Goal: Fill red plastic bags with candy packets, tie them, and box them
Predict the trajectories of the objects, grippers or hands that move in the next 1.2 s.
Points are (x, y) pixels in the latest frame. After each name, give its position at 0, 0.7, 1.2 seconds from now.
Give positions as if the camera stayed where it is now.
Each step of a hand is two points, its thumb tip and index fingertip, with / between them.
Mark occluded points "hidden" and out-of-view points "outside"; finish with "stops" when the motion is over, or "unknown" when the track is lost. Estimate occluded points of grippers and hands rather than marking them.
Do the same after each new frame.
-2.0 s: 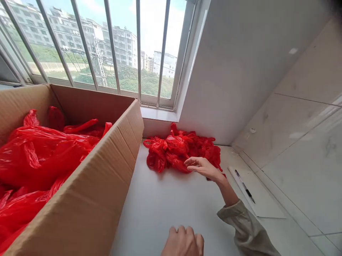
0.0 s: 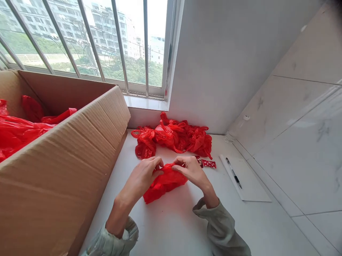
red plastic bag with candy packets: (166, 183) (173, 177) (172, 186)
left hand: (161, 170)/(162, 172) (163, 165)/(156, 153) (148, 173)/(155, 162)
right hand: (174, 166)/(172, 170) (194, 164)/(191, 157) (216, 220)/(209, 205)

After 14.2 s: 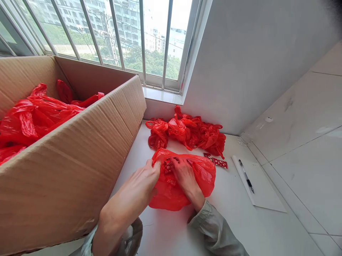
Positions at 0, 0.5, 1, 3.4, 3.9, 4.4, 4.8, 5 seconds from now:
red plastic bag with candy packets: (181, 181) (181, 182) (183, 181) (186, 183) (186, 182) (188, 180) (188, 176) (186, 176)
right hand: (176, 167)/(170, 165) (173, 181)/(170, 185) (190, 174)/(186, 175) unknown

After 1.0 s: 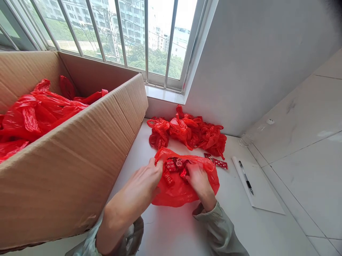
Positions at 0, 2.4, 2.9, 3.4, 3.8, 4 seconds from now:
red plastic bag with candy packets: (183, 180) (187, 181) (187, 181) (189, 179) (188, 175) (187, 175)

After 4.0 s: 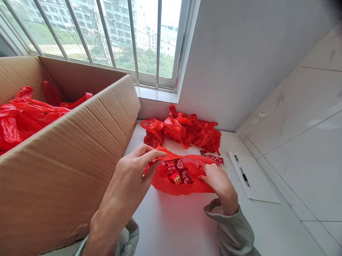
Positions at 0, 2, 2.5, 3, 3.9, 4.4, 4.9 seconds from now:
red plastic bag with candy packets: (182, 174) (193, 175) (191, 184) (193, 198) (183, 188) (187, 198) (185, 189)
left hand: (160, 159)/(168, 158) (177, 159)/(170, 170) (196, 173)/(188, 154) (199, 185)/(195, 201) (200, 192)/(198, 187) (187, 164)/(193, 173) (187, 159)/(197, 177)
right hand: (204, 177)/(200, 172) (244, 147)/(246, 145) (225, 152)/(227, 151) (201, 173)/(192, 163) (198, 174)/(195, 160) (188, 167)/(179, 167) (196, 162)/(188, 163)

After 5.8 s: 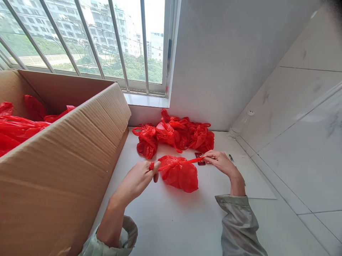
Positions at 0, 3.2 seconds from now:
red plastic bag with candy packets: (179, 174) (85, 133)
right hand: (205, 158)/(202, 163) (79, 107)/(86, 107)

